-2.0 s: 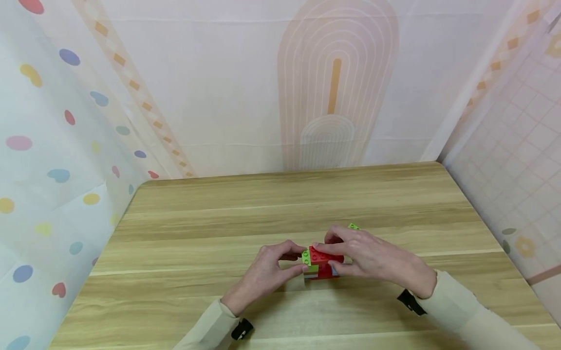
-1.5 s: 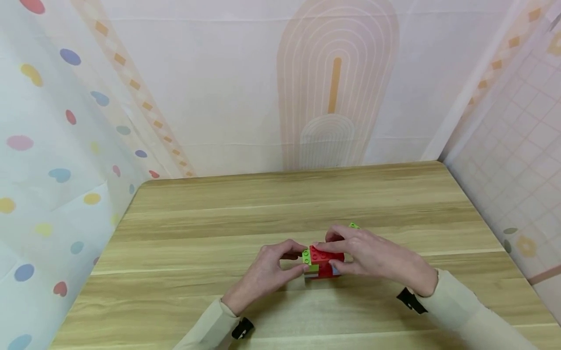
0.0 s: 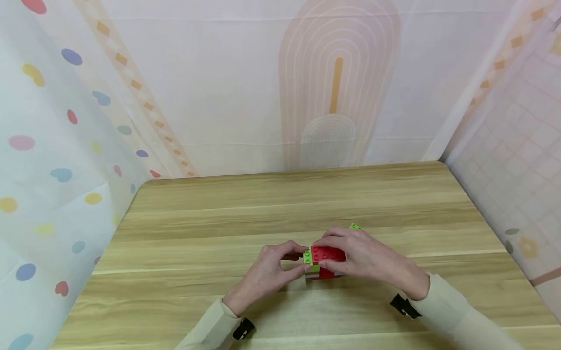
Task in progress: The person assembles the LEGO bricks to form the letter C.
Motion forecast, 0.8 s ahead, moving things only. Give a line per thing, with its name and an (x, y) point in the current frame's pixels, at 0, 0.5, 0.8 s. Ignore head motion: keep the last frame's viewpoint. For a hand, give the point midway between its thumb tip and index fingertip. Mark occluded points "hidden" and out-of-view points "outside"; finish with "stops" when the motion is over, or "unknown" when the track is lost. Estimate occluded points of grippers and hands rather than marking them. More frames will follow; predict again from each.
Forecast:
right hand: (304, 255) (312, 249) (322, 244)

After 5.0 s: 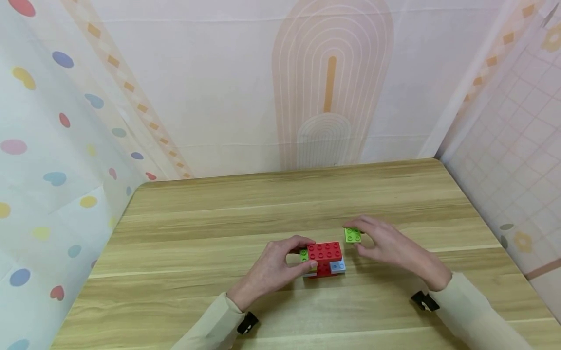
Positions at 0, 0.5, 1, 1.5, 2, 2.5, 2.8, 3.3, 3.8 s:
lime green square brick: (353, 235) (352, 243) (349, 251) (346, 254) stops
right hand: (335, 235) (336, 243) (332, 250) (328, 256) (324, 259) (322, 255) stops

